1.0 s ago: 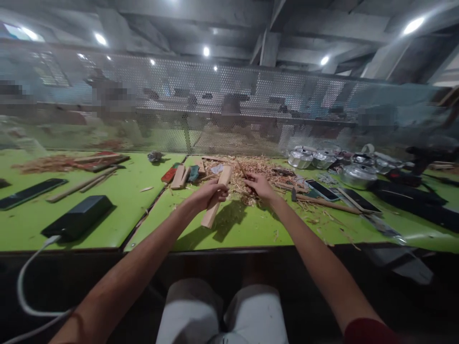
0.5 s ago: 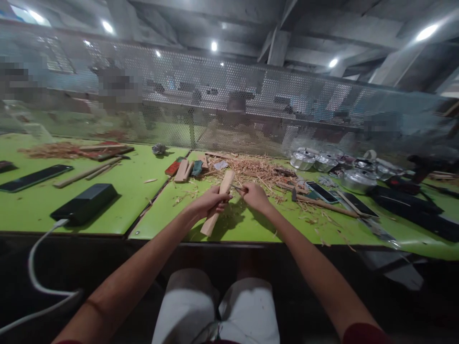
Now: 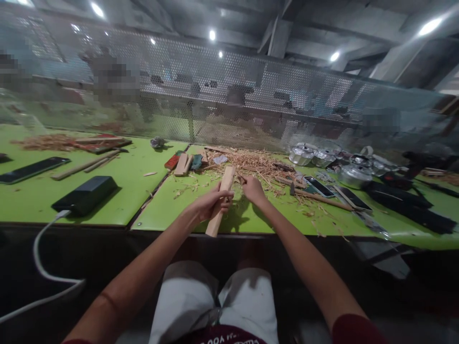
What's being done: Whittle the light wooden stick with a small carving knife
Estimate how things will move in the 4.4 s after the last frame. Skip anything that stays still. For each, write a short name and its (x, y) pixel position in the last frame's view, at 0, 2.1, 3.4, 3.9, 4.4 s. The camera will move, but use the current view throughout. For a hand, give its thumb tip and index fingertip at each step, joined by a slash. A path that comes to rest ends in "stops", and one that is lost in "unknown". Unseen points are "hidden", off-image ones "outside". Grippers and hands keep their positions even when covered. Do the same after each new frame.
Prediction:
light wooden stick: (221, 202) (232, 207) (218, 202) (222, 206) (233, 222)
small carving knife: (242, 181) (256, 174) (252, 170) (234, 191) (249, 172)
left hand: (234, 197)/(229, 187) (245, 224)/(238, 214) (234, 218)/(224, 212) (237, 214)/(225, 211) (238, 228)/(228, 221)
right hand: (241, 179)/(239, 186) (260, 172)/(258, 174) (255, 168)/(257, 170) (238, 185)/(236, 189) (253, 172)/(252, 174)

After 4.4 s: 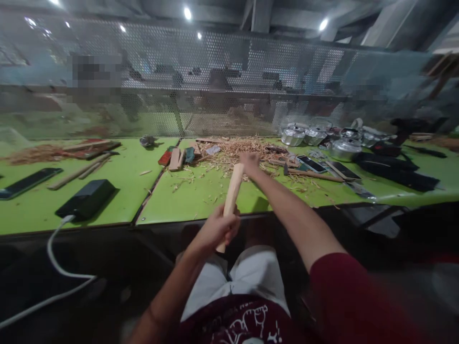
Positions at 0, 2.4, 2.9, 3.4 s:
light wooden stick: (230, 205) (211, 192) (223, 165) (228, 167)
small carving knife: (242, 158) (254, 159) (243, 142) hidden
left hand: (236, 209)/(225, 205) (231, 204)/(219, 202) (227, 174)/(237, 170) (236, 156)/(236, 166)
right hand: (246, 157)/(246, 159) (258, 160)/(258, 161) (239, 149)/(237, 152) unknown

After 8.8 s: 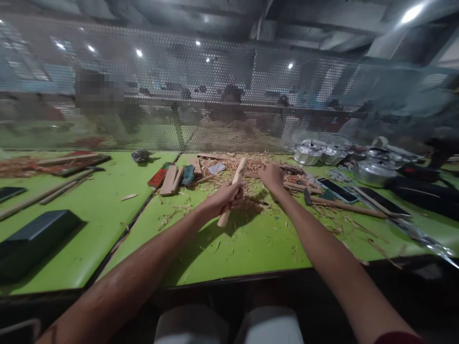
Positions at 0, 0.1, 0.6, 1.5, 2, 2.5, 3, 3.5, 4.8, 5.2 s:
light wooden stick: (232, 192) (231, 193) (227, 195) (227, 196) (229, 194) (232, 195) (232, 195) (233, 202) (229, 194) (227, 197)
small carving knife: hidden (257, 170) (255, 171) (249, 175) (244, 179) (240, 182) (242, 181) (258, 176) (263, 177) (264, 179)
left hand: (249, 183)/(241, 190) (240, 173)/(237, 189) (230, 171)/(236, 189) (233, 176)/(239, 190) (239, 195)/(237, 189) (244, 194)/(238, 191) (244, 194)/(237, 190) (249, 200)/(243, 197) (238, 178)/(237, 187) (236, 180)/(233, 184)

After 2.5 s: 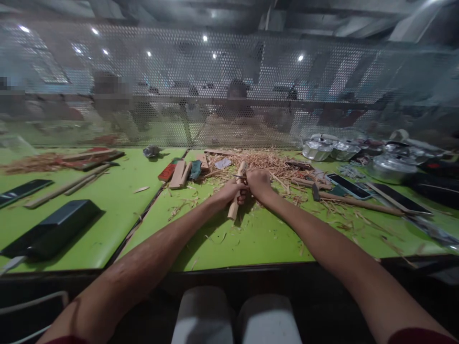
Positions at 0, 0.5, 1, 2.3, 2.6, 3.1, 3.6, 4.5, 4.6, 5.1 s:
small carving knife: (246, 178) (248, 177) (265, 172) (270, 172) (271, 174) (272, 175) (280, 169) (268, 177) (267, 178) (251, 174)
left hand: (250, 189)/(244, 186) (250, 189)/(243, 185) (255, 195)/(249, 192) (244, 174)/(244, 182) (242, 175)/(240, 179) (241, 177)/(236, 178) (241, 178)/(237, 179) stops
right hand: (250, 178)/(249, 178) (252, 174)/(251, 175) (268, 171)/(268, 173) (270, 159)/(252, 163) (270, 162)/(254, 173) (266, 165)/(255, 175) (260, 169)/(256, 179) (265, 161)/(251, 168) (261, 162)/(248, 171) (244, 173)/(251, 181)

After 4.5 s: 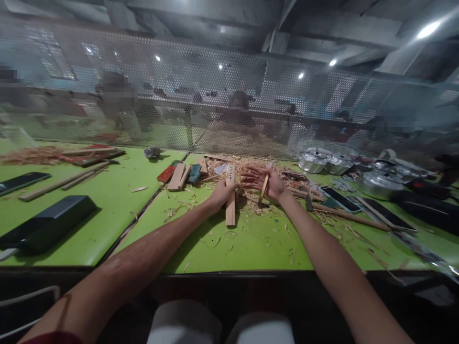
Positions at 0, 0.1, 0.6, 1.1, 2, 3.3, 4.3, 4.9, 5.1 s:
small carving knife: (265, 185) (263, 186) (248, 181) (249, 174) (253, 173) (260, 171) stops
right hand: (263, 170)/(249, 175) (259, 171)/(246, 178) (242, 180)/(248, 188) (247, 175)/(243, 173) (253, 175)/(247, 173) (259, 172)/(255, 170) (261, 174)/(258, 174) stops

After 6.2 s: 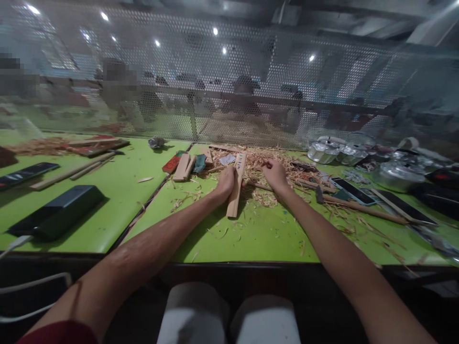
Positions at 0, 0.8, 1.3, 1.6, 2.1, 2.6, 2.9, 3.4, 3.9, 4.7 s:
small carving knife: (266, 164) (254, 166) (249, 169) (249, 169) (258, 166) (257, 164) (256, 163) (269, 163) (265, 149) (250, 188)
left hand: (236, 167)/(240, 174) (245, 177)/(242, 166) (245, 176)/(244, 171) (245, 178)/(246, 171) (246, 180)/(248, 171) (247, 180)/(248, 171) (246, 181)/(248, 171) (249, 179)/(250, 175) (234, 183)/(234, 178) (234, 188)/(238, 188)
right hand: (262, 166)/(260, 168) (252, 167)/(246, 164) (249, 173)/(243, 168) (250, 172)/(245, 168) (257, 167)/(254, 163) (259, 165)/(256, 162) (259, 166)/(256, 162) (267, 161)/(262, 158) (267, 152)/(264, 159) (256, 193)/(246, 188)

